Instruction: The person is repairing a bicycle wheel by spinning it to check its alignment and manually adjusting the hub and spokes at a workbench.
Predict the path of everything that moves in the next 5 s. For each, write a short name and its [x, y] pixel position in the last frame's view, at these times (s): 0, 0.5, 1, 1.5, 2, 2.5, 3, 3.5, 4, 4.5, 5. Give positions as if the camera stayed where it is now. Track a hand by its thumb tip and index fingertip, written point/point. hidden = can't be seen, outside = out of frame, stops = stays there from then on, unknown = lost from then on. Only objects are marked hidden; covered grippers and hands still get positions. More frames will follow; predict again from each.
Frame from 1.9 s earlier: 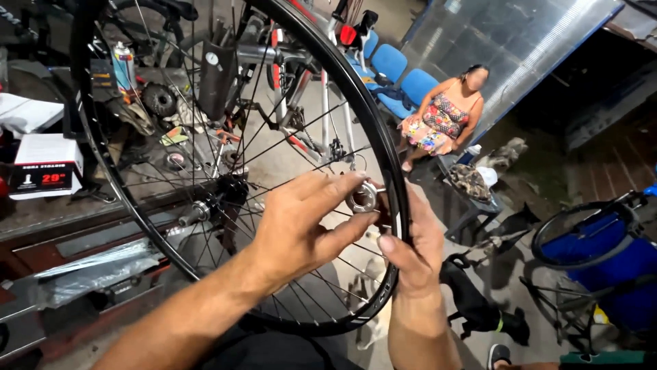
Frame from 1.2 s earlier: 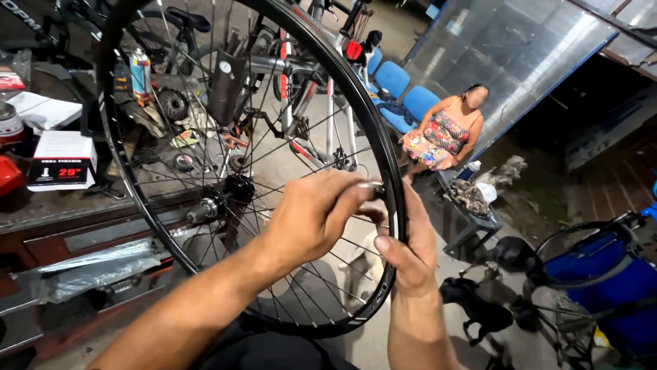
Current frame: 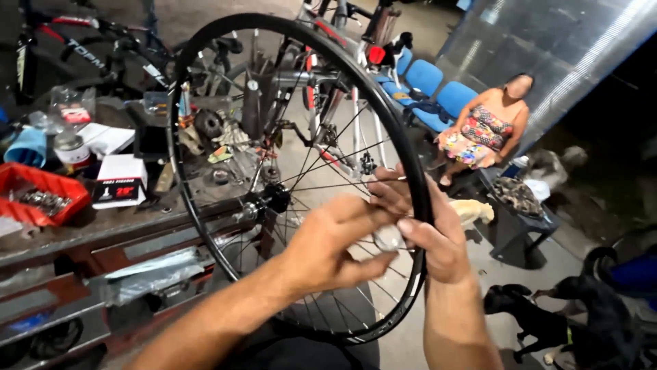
black spoked bicycle wheel: [275, 197] [274, 200] [273, 200] [275, 195] [281, 199] [262, 203] [256, 192] [290, 188] [292, 190] [358, 191] [391, 209]
round silver spoke wrench: [388, 236] [385, 192] [389, 192] [396, 252] [389, 205] [393, 203] [378, 225] [376, 206] [378, 197] [351, 192] [358, 204]
left hand: [394, 253]/[402, 214] [388, 215]/[392, 165] [392, 212]/[394, 176] [399, 279]/[411, 235] [396, 225]/[395, 179] [389, 190]/[393, 202] [382, 211]/[379, 223] [383, 225]/[376, 181] [388, 219]/[379, 176] [350, 192]/[348, 189] [371, 214]/[368, 191]
right hand: [403, 225]/[398, 170] [407, 238]/[409, 179] [404, 239]/[416, 183] [428, 252]/[426, 190] [417, 237]/[405, 176] [412, 237]/[414, 187] [396, 258]/[404, 230] [412, 222]/[393, 177] [395, 233]/[408, 172] [412, 235]/[411, 186] [427, 245]/[424, 190]

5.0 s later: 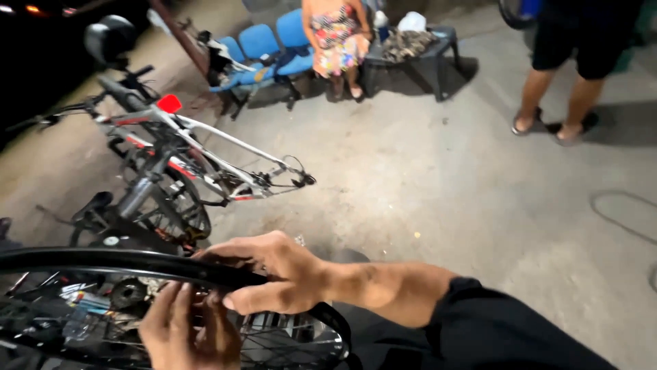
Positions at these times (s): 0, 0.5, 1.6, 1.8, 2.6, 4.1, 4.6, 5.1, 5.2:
black spoked bicycle wheel: [164, 324] [115, 357] [123, 356] [116, 363] [139, 368] [152, 345] [159, 344] [164, 343] [152, 352]
round silver spoke wrench: [195, 298] [207, 302] [158, 291] [171, 293] [189, 298] [177, 291] [183, 266] [169, 284] [157, 296]
left hand: [211, 293]/[183, 287] [190, 289]/[200, 313] [184, 291]/[133, 278] [194, 293]/[152, 280] [189, 314]/[180, 277] [200, 303]/[164, 270] [207, 280]/[164, 255] [194, 293]/[147, 276] [186, 301]/[135, 289]
right hand: [232, 301]/[198, 254] [220, 321]/[193, 280] [217, 291]/[199, 254] [211, 309]/[188, 261] [238, 300]/[215, 243] [260, 277]/[202, 221] unknown

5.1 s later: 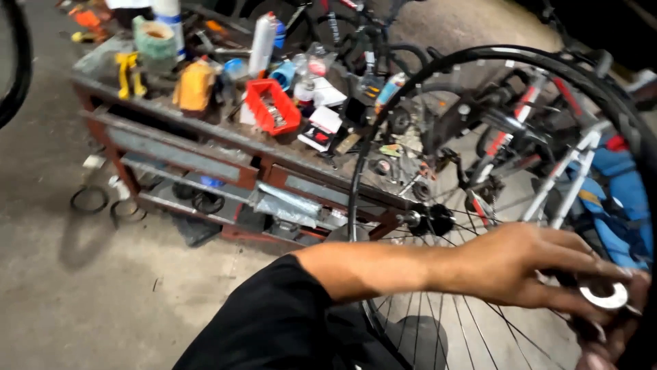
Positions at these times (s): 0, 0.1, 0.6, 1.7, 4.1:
black spoked bicycle wheel: [439, 219] [442, 215] [523, 239] [612, 277] [437, 210]
round silver spoke wrench: [604, 293] [600, 288] [623, 302] [547, 310] [577, 337]
left hand: [584, 314]/[620, 274] [589, 314]/[619, 271] [614, 329]/[640, 283] [561, 299]/[555, 301] [584, 334]/[600, 329]
right hand: [599, 341]/[634, 265] [592, 349]/[636, 273] [615, 364]/outside outside [590, 362]/[587, 321]

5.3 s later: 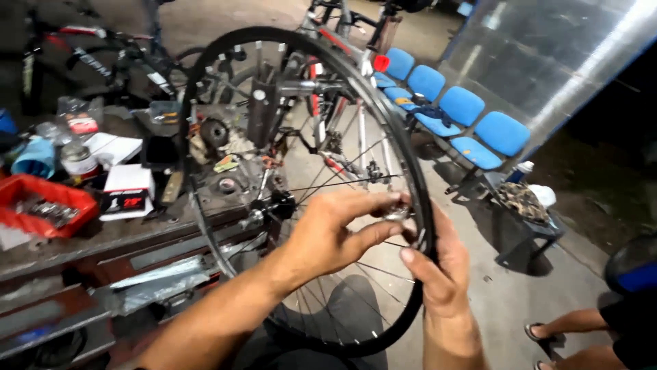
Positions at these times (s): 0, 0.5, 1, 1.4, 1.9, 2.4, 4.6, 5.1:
black spoked bicycle wheel: [281, 203] [275, 208] [286, 219] [299, 205] [343, 208] [335, 210] [298, 208] [244, 188]
round silver spoke wrench: [395, 213] [400, 219] [403, 232] [382, 217] [361, 230] [383, 228] hidden hidden
left hand: [400, 229]/[402, 197] [397, 214]/[402, 208] [410, 253]/[408, 215] [392, 239]/[382, 203] [374, 251]/[362, 212] [382, 248]/[383, 212] [325, 246]/[328, 251] [341, 237]/[346, 229]
right hand: [407, 252]/[410, 196] [412, 255]/[425, 212] [424, 244]/[418, 176] [391, 271]/[402, 211] [388, 284]/[392, 225] [392, 286]/[412, 218] [369, 135]/[363, 124] [351, 153]/[341, 109]

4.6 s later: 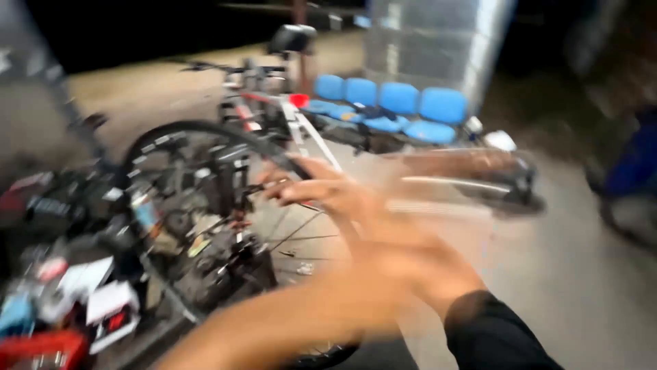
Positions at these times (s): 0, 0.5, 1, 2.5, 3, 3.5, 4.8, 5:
black spoked bicycle wheel: [246, 252] [194, 256] [229, 257] hidden hidden [196, 276] [210, 268] [223, 262]
round silver spoke wrench: hidden hidden [285, 216] [296, 238] [302, 227] [299, 241] [301, 236] [304, 239]
left hand: [302, 272]/[305, 275] [292, 259]/[295, 251] [299, 227]/[288, 217] [294, 241]/[279, 213] [288, 227]/[303, 210] [288, 236]/[298, 222] [317, 251]/[299, 216] [306, 252]/[298, 224]
right hand: [280, 167]/[271, 161] [266, 189]/[246, 157] [326, 238]/[309, 191] unknown

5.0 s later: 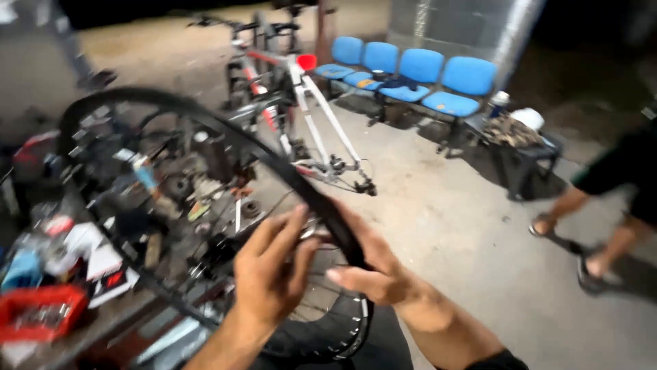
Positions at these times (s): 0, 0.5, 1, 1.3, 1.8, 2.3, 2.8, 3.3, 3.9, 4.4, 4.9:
black spoked bicycle wheel: [221, 247] [251, 245] [247, 245] [262, 241] [244, 236] [222, 242] [223, 241] [242, 237] [277, 215] [276, 231] [217, 245]
round silver spoke wrench: [309, 226] [311, 238] [301, 266] [336, 268] [315, 240] [317, 223] [317, 216] [319, 224] [305, 242] [343, 252] [303, 219]
left hand: [311, 240]/[304, 210] [301, 246]/[303, 224] [292, 248]/[291, 267] [345, 291]/[336, 248] [333, 253]/[306, 219] [333, 238]/[310, 202] [331, 233]/[308, 197] [327, 219]/[322, 203] [308, 222]/[313, 222] [356, 266]/[343, 244] [321, 236]/[294, 203]
right hand: [333, 274]/[322, 199] [336, 267]/[334, 216] [337, 290]/[337, 242] [349, 270]/[335, 198] [351, 248]/[330, 206] [342, 245]/[327, 212] [336, 247]/[328, 188] [334, 261]/[335, 211] [338, 262]/[339, 222] [332, 228]/[303, 188] [337, 249]/[321, 201]

